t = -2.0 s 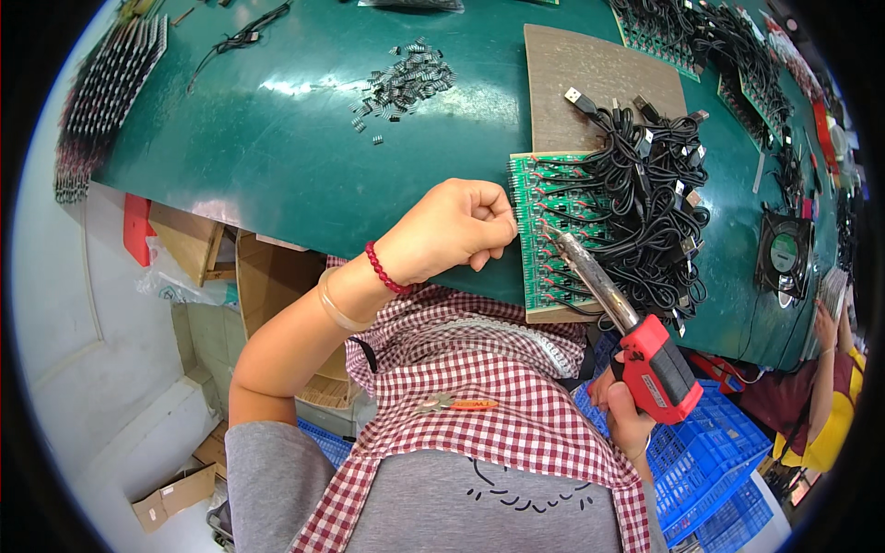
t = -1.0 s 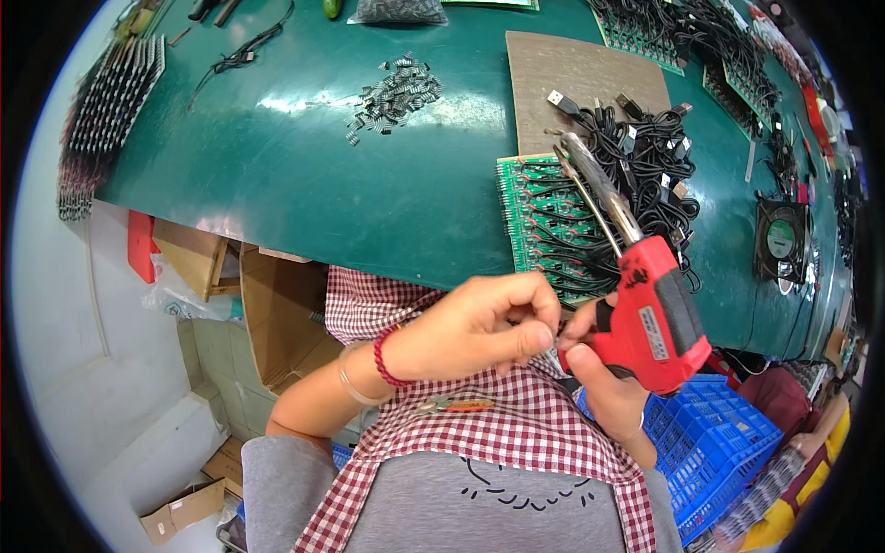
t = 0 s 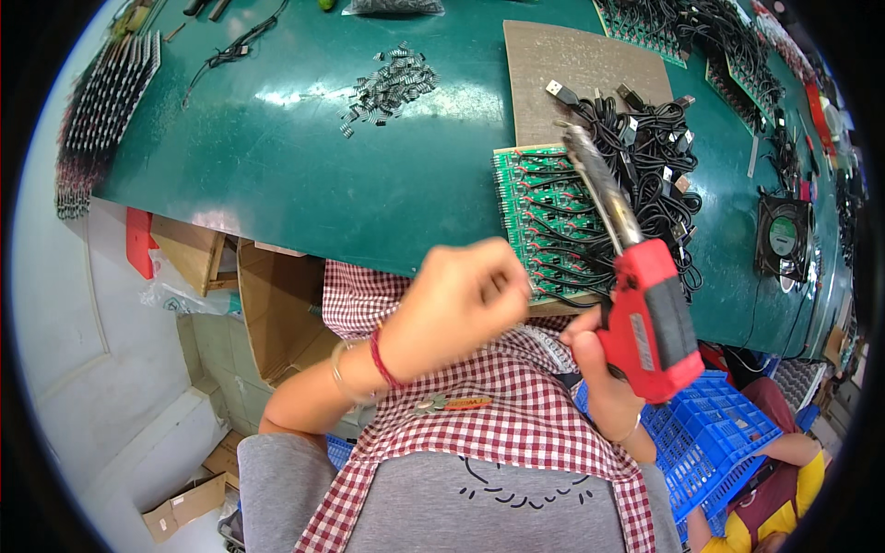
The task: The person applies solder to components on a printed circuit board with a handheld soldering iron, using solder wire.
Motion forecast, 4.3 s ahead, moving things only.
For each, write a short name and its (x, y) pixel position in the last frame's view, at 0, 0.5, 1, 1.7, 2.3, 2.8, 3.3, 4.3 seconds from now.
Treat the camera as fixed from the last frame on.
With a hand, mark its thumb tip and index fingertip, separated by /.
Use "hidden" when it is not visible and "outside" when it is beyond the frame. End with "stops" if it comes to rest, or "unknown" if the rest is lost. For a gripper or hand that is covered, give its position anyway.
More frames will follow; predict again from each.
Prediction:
red soldering gun: (647, 304) (650, 353) (631, 352) (632, 350) (635, 358) (636, 356) (642, 356) (650, 302)
small black capacitor: (532, 292) (506, 240) (508, 236) (510, 236) (510, 241) (508, 244) (504, 244) hidden
left hand: (522, 287)/(514, 288) (503, 242)/(493, 250) (500, 246)/(491, 252) (503, 241)/(492, 249) (501, 243)/(491, 248) (505, 245)/(494, 255) (501, 243)/(490, 253) (555, 334)/(555, 331)
right hand: (575, 336)/(587, 314) (607, 386)/(620, 339) (586, 391)/(593, 375) (590, 384)/(598, 366) (593, 388)/(595, 385) (598, 385)/(609, 354) (601, 386)/(612, 352) (565, 359)/(593, 290)

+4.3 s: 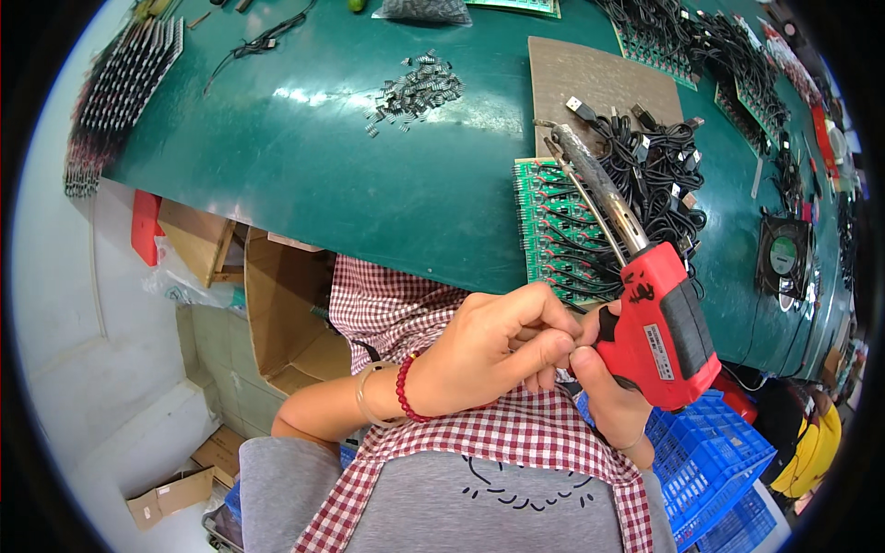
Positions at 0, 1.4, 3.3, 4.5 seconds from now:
red soldering gun: (655, 307) (639, 370) (635, 374) (678, 339)
small black capacitor: (574, 346) (522, 257) (523, 260) hidden
left hand: (566, 335)/(565, 332) (520, 259)/(510, 266) stops
right hand: (574, 359)/(602, 295) (597, 403)/(602, 389) (595, 401)/(599, 385) (616, 368)/(639, 327)

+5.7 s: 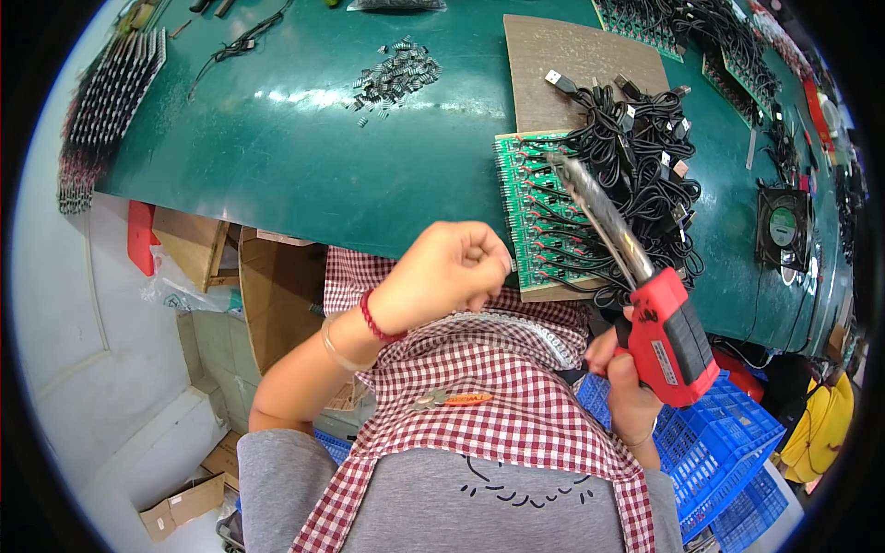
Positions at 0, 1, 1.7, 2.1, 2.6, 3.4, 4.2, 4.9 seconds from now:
red soldering gun: (661, 321) (633, 364) (634, 366) (647, 366) (665, 361) (626, 295) (603, 294) (647, 371)
small black capacitor: hidden hidden hidden hidden (386, 105) (547, 337) (543, 336) (514, 267)
left hand: (507, 263)/(501, 273) (508, 248)/(502, 258) (509, 247)/(503, 257) (506, 249)/(501, 257) (382, 109)/(369, 107) (550, 323)/(549, 317) (533, 340)/(533, 334) (511, 268)/(504, 277)
right hand: (602, 352)/(619, 307) (590, 399)/(594, 385) (591, 399)/(596, 384) (611, 395)/(618, 356) (626, 391)/(629, 346) (551, 348)/(576, 289) (545, 340)/(563, 302) (603, 398)/(607, 387)

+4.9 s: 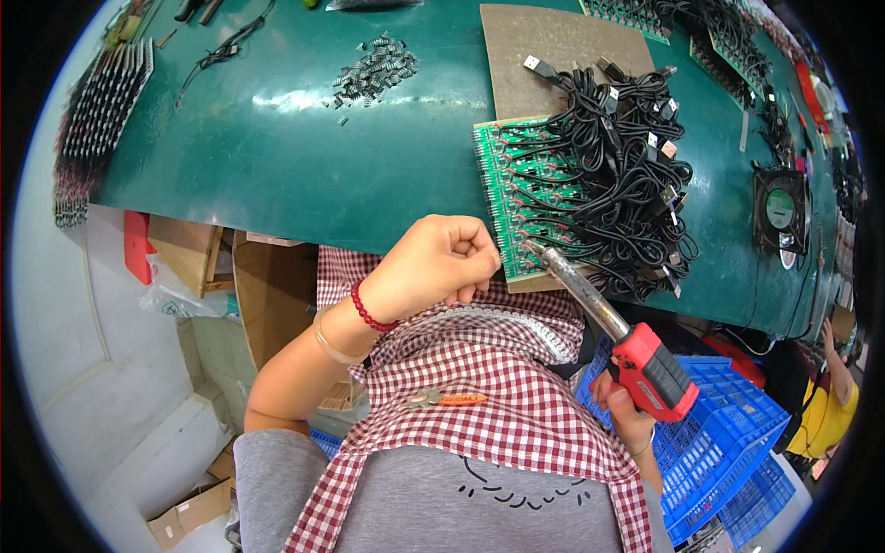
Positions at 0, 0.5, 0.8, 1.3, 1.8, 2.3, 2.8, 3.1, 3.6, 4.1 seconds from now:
red soldering gun: (644, 361) (626, 358) (629, 365) (629, 361) (631, 364) (638, 362) (657, 352) (674, 342) (610, 305) (641, 315)
small black capacitor: (343, 122) (343, 122) (343, 122) (343, 122) (343, 122) (343, 122) (343, 110) (403, 178) (542, 348) (505, 282)
left hand: (497, 260)/(490, 269) (495, 262)/(489, 269) (495, 260)/(489, 268) (497, 261)/(491, 268) (497, 260)/(491, 268) (497, 262)/(492, 267) (347, 115)/(334, 114) (433, 177)/(431, 182) (536, 349)/(529, 344) (499, 282)/(492, 289)
right hand: (599, 391)/(604, 379) (586, 393)/(593, 375) (584, 403)/(589, 387) (588, 393)/(595, 379) (585, 402)/(590, 387) (592, 392)/(596, 379) (622, 385)/(625, 345) (621, 370)/(637, 324) (547, 356)/(552, 335) (571, 351)/(579, 334)

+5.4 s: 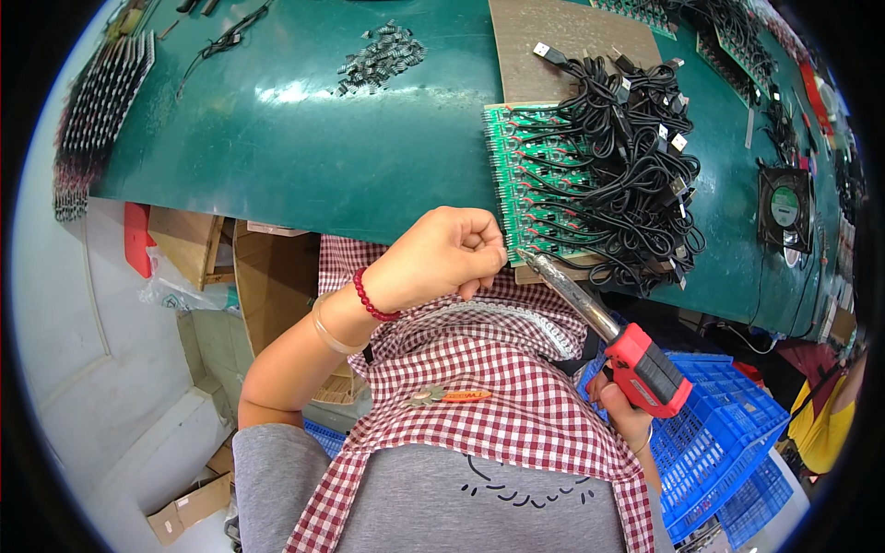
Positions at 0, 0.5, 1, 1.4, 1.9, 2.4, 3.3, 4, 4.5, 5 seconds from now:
red soldering gun: (637, 358) (634, 366) (635, 367) (640, 366) (689, 352) (763, 133) (693, 80) (766, 197) (768, 214) (786, 223)
green circuit board with black USB cables: (577, 180) (577, 180) (577, 180) (577, 180) (577, 180) (587, 177) (590, 174) (722, 196) (184, 371) (297, 319)
left hand: (503, 258)/(494, 265) (505, 259)/(494, 265) (504, 258)/(494, 264) (504, 258)/(496, 265) (500, 255)/(493, 255) (526, 118)/(528, 121) (524, 104)/(523, 111) (696, 6)/(713, 80) (75, 155)/(154, 81) (243, 317)/(268, 295)
right hand: (594, 391)/(601, 374) (589, 398)/(598, 383) (588, 401)/(595, 385) (592, 396)/(601, 377) (655, 382)/(654, 337) (751, 162)/(707, 115) (695, 93)/(661, 71) (769, 211)/(755, 185) (765, 236)/(754, 203) (784, 241)/(776, 191)

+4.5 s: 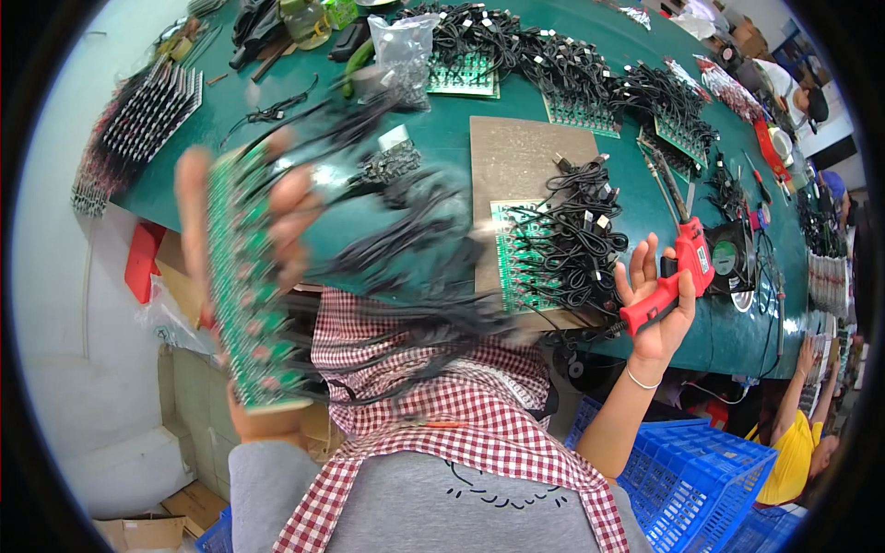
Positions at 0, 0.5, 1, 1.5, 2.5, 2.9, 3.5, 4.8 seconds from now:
red soldering gun: (689, 257) (707, 260) (695, 290) (720, 352) (705, 311) (708, 317) (683, 363) (644, 431)
green circuit board with black USB cables: (297, 274) (291, 369) hidden hidden hidden hidden hidden hidden
green circuit board with black USB cables: (553, 252) (553, 252) (553, 252) (553, 252) (558, 255) (563, 254) (601, 254) (591, 235)
left hand: (199, 153)/(288, 142) (238, 359)/(264, 346) (250, 302)/(260, 296) (531, 212)/(533, 205) (522, 214)/(522, 208) (522, 211)/(518, 202) (573, 195)/(569, 196) (547, 264)/(551, 263)
right hand: (689, 276)/(675, 252) (707, 274)/(695, 238) (693, 307)/(680, 283) (711, 367)/(705, 342) (692, 322)/(685, 299) (695, 325)/(688, 306) (671, 369)/(665, 348) (624, 439)/(618, 417)

